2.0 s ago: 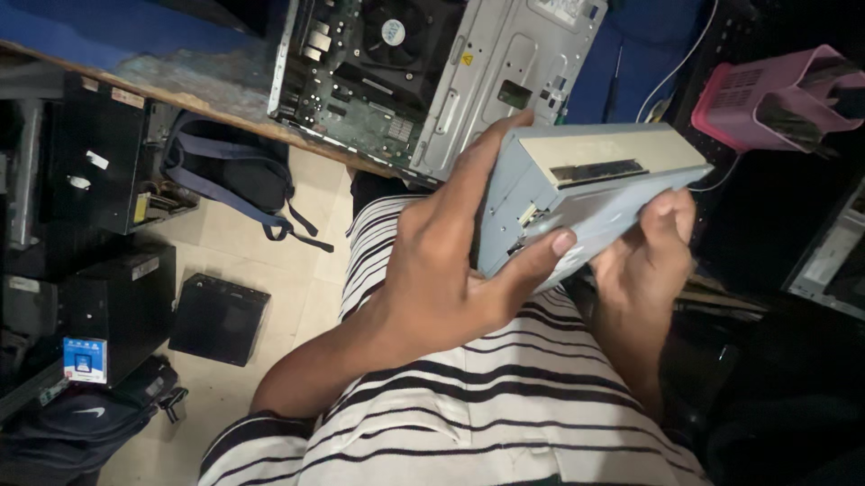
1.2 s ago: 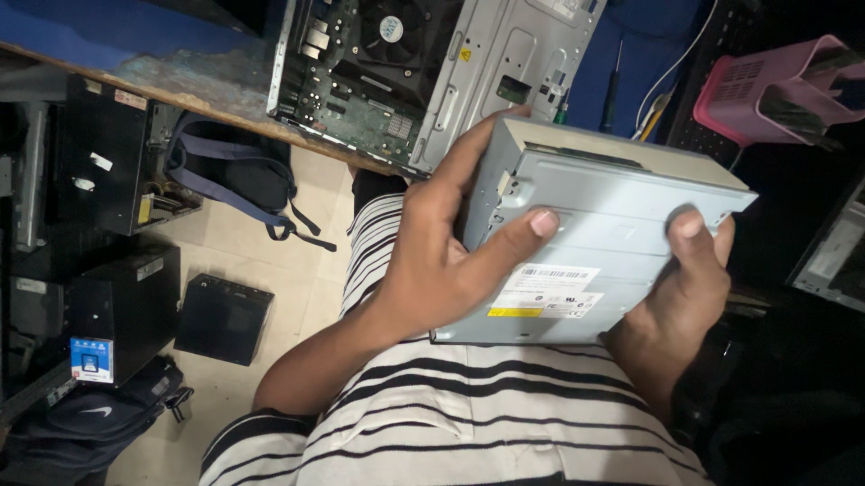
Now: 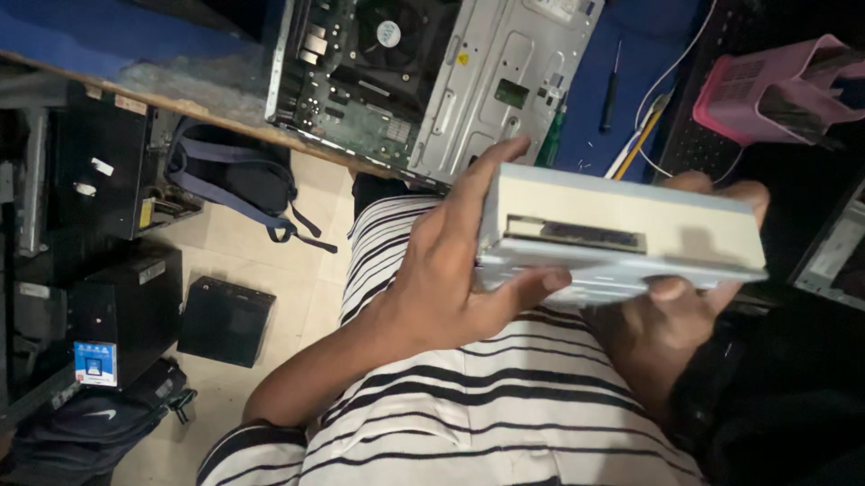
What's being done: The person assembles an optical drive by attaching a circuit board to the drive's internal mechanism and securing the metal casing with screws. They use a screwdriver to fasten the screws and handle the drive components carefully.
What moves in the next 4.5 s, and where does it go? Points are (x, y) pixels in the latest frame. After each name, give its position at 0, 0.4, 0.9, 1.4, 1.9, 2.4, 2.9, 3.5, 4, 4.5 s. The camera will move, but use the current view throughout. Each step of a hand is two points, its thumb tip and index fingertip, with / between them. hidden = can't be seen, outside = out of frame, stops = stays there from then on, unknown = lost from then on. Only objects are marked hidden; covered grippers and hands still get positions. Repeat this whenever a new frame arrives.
grey metal optical drive: (615, 240) (616, 256) (569, 239) (539, 242) (532, 245) (540, 240) (525, 252) (516, 257) stops
left hand: (573, 280)/(512, 147) (573, 290)/(527, 178) (501, 275)/(463, 180) (488, 328)/(469, 176) (525, 309)/(530, 229) (552, 284)/(533, 173) (507, 239)/(497, 163) (491, 240)/(489, 182) (487, 237)/(487, 181) (488, 232)/(489, 182)
right hand: (657, 281)/(697, 231) (633, 301)/(712, 228) (629, 324)/(688, 223) (535, 284)/(576, 220) (548, 292)/(585, 231) (545, 280)/(567, 204) (521, 249)/(523, 185) (511, 236)/(503, 197) (509, 239)/(497, 192) (510, 242)/(495, 193)

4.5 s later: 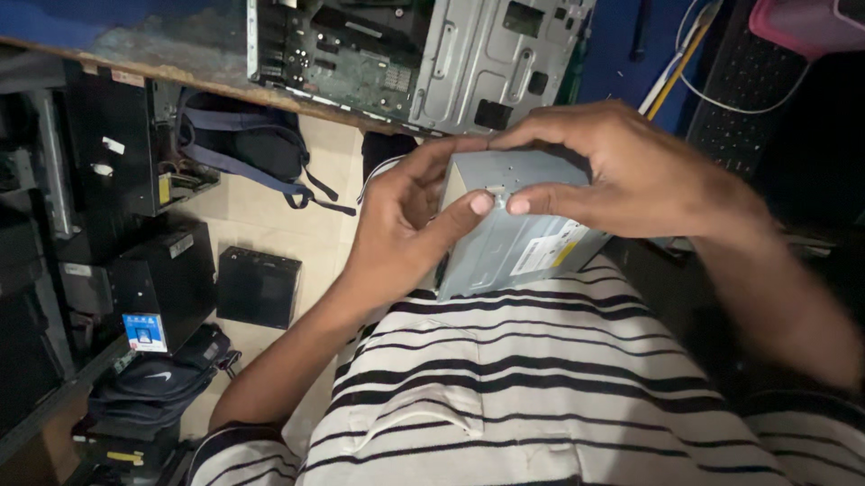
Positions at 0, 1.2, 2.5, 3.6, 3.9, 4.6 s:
grey metal optical drive: (516, 227) (517, 209) (491, 112) (500, 224) (503, 218) (541, 236)
left hand: (484, 205)/(484, 145) (452, 184)/(448, 162) (422, 130)/(377, 94) (517, 338)/(489, 259) (523, 334)/(504, 263) (487, 326)/(475, 215)
right hand: (512, 214)/(492, 157) (584, 147)/(596, 119) (547, 219)/(589, 188) (502, 289)/(523, 241) (503, 295)/(536, 251) (562, 306)/(589, 270)

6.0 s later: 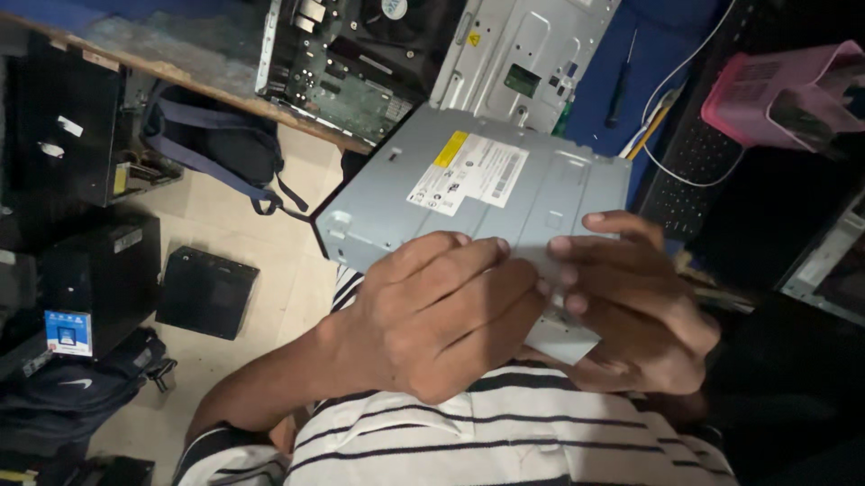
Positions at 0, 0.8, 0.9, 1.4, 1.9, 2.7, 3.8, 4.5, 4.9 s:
grey metal optical drive: (480, 216) (517, 247) (519, 242) (492, 237) (494, 247) (531, 106) (473, 194) (459, 146) (491, 134)
left hand: (522, 327)/(537, 294) (505, 314)/(512, 256) (494, 303)/(511, 260) (529, 335)/(557, 286) (523, 342)/(535, 296) (462, 193)/(446, 139) (384, 184)/(371, 124) (402, 97)/(391, 80) (414, 134)/(400, 103)
right hand: (540, 356)/(572, 296) (536, 367)/(586, 295) (530, 366)/(582, 296) (531, 378)/(586, 308) (513, 386)/(584, 299) (518, 241)/(521, 212) (613, 188)/(612, 138) (591, 157)/(597, 151) (606, 159)/(606, 152)

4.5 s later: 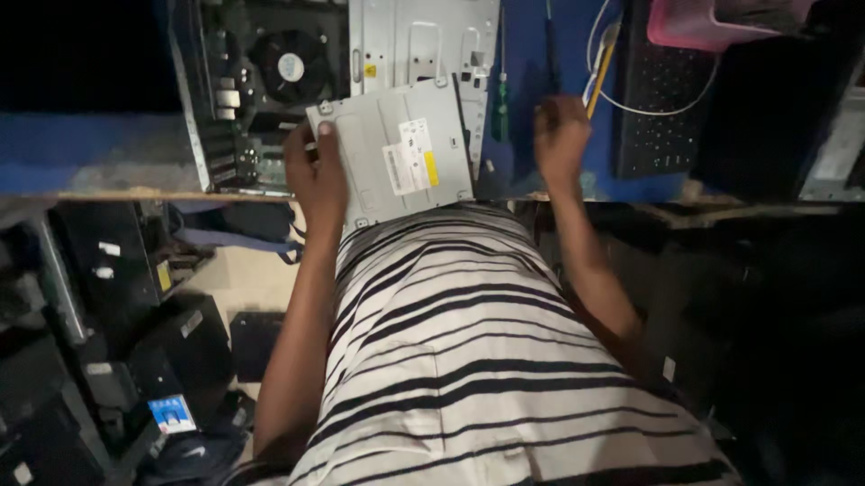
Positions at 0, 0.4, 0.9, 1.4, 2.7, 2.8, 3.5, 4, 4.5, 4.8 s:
green-handled screwdriver: (501, 97) (501, 97) (501, 97) (501, 97) (541, 196) (541, 194) (529, 194) (545, 150) (580, 111) (557, 86)
small silver screw: hidden hidden hidden (467, 189) (406, 157) (408, 158) (403, 161) (404, 163) (429, 118) (437, 90)
left hand: (324, 128)/(313, 116) (323, 164)/(301, 141) (371, 171)/(359, 149) (467, 202)/(473, 181) (395, 158)/(401, 155) (395, 158)/(401, 155) (397, 160)/(403, 154) (414, 170)/(414, 160) (424, 145)/(415, 119) (446, 121)/(420, 73)
right hand: (542, 106)/(545, 99) (562, 101)/(559, 94) (544, 93)/(549, 86) (476, 183)/(474, 178) (558, 201)/(579, 194) (561, 199)/(587, 188) (551, 200)/(566, 191) (570, 137)/(593, 122) (608, 101)/(650, 79) (568, 88)/(626, 65)

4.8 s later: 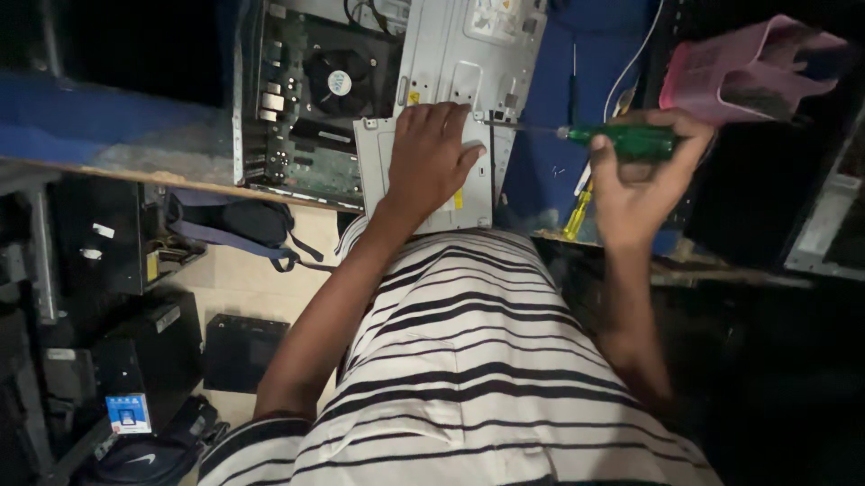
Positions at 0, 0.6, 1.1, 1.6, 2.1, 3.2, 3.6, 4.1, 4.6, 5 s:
green-handled screwdriver: (588, 135) (573, 135) (550, 122) (540, 120) (545, 119) (601, 167) (585, 171) (588, 169) (608, 196) (587, 243)
small silver screw: (484, 121) (481, 124) (478, 122) (475, 122) (477, 126) (455, 151) (444, 155) (448, 151) (480, 183) (496, 214)
left hand: (483, 151)/(467, 106) (482, 158)/(465, 117) (482, 158)/(465, 116) (474, 134)/(475, 119) (472, 121)/(479, 124) (446, 158)/(445, 145) (436, 152)/(438, 149) (444, 156)/(440, 150) (480, 187)/(480, 170) (481, 195)/(474, 131)
right hand: (600, 137)/(653, 126) (582, 140)/(626, 129) (552, 124)/(589, 110) (538, 126)/(570, 107) (541, 125)/(575, 104) (626, 168)/(682, 161) (607, 171)/(664, 170) (623, 165)/(660, 156) (642, 185)/(661, 182) (604, 255)/(661, 243)

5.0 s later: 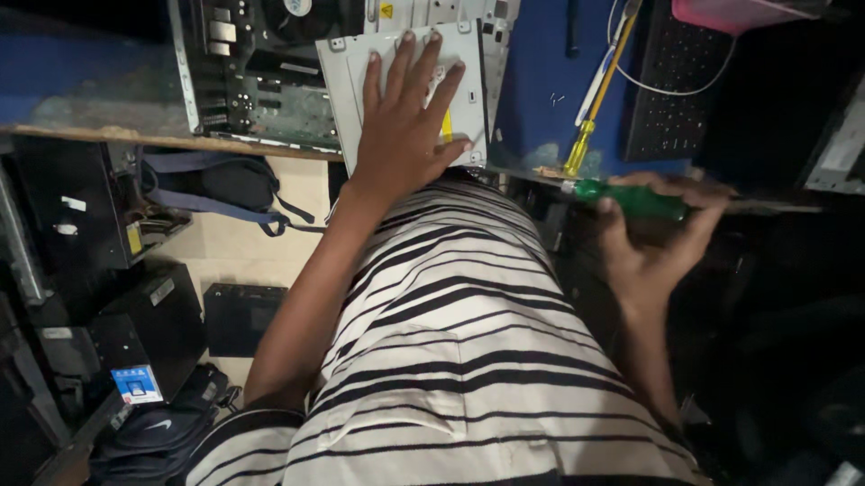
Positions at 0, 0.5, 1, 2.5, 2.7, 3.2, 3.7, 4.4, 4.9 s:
green-handled screwdriver: (592, 192) (568, 182) (538, 175) (518, 160) (522, 150) (520, 133) (510, 139) (507, 147) (489, 150)
small silver screw: (488, 165) (479, 159) (477, 159) (470, 158) (474, 156) (465, 163) (462, 165) (471, 152) (464, 152)
left hand: (471, 144)/(460, 68) (467, 146)/(455, 72) (469, 145)/(456, 72) (434, 160)/(439, 122) (439, 162)/(443, 120) (439, 159)/(443, 118) (439, 156)/(440, 115) (434, 152)/(441, 111) (430, 144)/(438, 108)
right hand: (611, 204)/(678, 187) (573, 193)/(623, 182) (531, 192)/(565, 175) (512, 175)/(540, 153) (518, 165)/(558, 136) (564, 102)/(535, 109) (522, 151)/(524, 112) (583, 152)/(539, 117) (538, 148)/(534, 123)

